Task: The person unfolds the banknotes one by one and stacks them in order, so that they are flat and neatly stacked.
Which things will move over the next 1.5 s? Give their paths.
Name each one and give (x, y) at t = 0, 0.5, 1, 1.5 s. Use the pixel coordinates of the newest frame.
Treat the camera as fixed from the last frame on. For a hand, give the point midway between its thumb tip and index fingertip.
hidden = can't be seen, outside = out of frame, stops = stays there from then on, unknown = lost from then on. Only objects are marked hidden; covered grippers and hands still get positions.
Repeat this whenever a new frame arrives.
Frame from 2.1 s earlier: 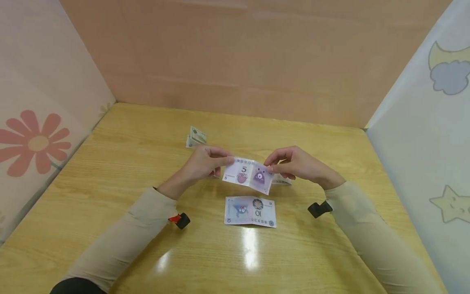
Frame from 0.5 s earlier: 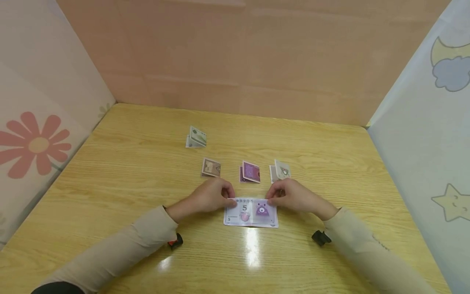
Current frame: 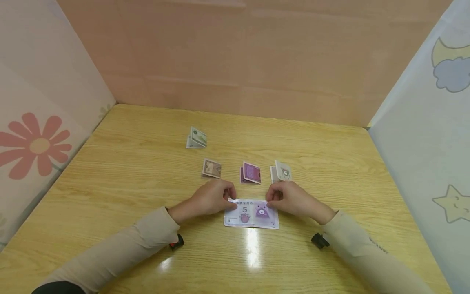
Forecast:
left hand: (238, 206) (240, 204) (242, 179) (232, 146)
right hand: (273, 206) (273, 204) (275, 175) (273, 152)

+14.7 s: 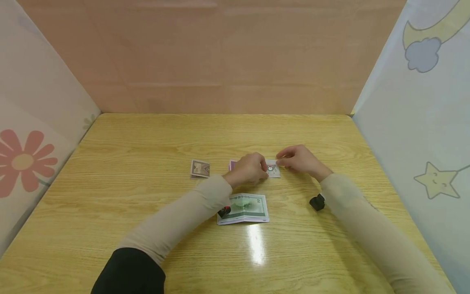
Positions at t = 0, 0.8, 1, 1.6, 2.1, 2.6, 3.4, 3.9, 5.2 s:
pale grey 1 banknote with cartoon and tree: (272, 169) (273, 169) (273, 169) (272, 168) (270, 166) (265, 168) (254, 174) (246, 173) (241, 204)
left hand: (271, 176) (271, 176) (271, 175) (265, 160) (262, 155) (261, 159) (250, 163) (238, 161) (224, 198)
right hand: (282, 161) (281, 162) (283, 162) (287, 160) (287, 158) (282, 160) (266, 152) (268, 154) (263, 194)

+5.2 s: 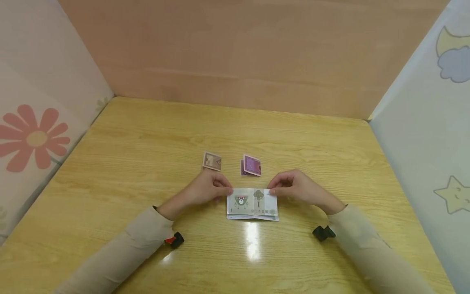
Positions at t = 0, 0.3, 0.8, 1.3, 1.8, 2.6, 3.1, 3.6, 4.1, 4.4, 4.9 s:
left hand: (235, 194) (235, 197) (235, 197) (235, 197) (237, 191) (269, 163) (257, 163) (251, 169) (250, 175) stops
right hand: (275, 194) (273, 197) (273, 199) (273, 197) (278, 191) (288, 165) (285, 161) (277, 157) (266, 161) (263, 160) (262, 162)

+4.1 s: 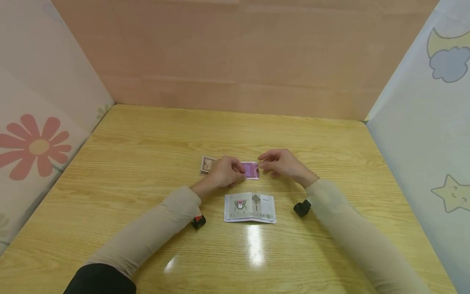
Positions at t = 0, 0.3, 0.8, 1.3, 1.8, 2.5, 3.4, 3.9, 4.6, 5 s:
magenta-purple banknote: (250, 171) (250, 171) (249, 170) (250, 170) (250, 170) (252, 171) (246, 173) (243, 175) (250, 179) (250, 198)
left hand: (248, 177) (248, 179) (247, 178) (248, 179) (245, 173) (246, 164) (242, 165) (240, 166) (235, 173) (235, 193)
right hand: (263, 164) (261, 163) (260, 165) (260, 165) (264, 165) (269, 164) (264, 156) (258, 159) (274, 173) (273, 191)

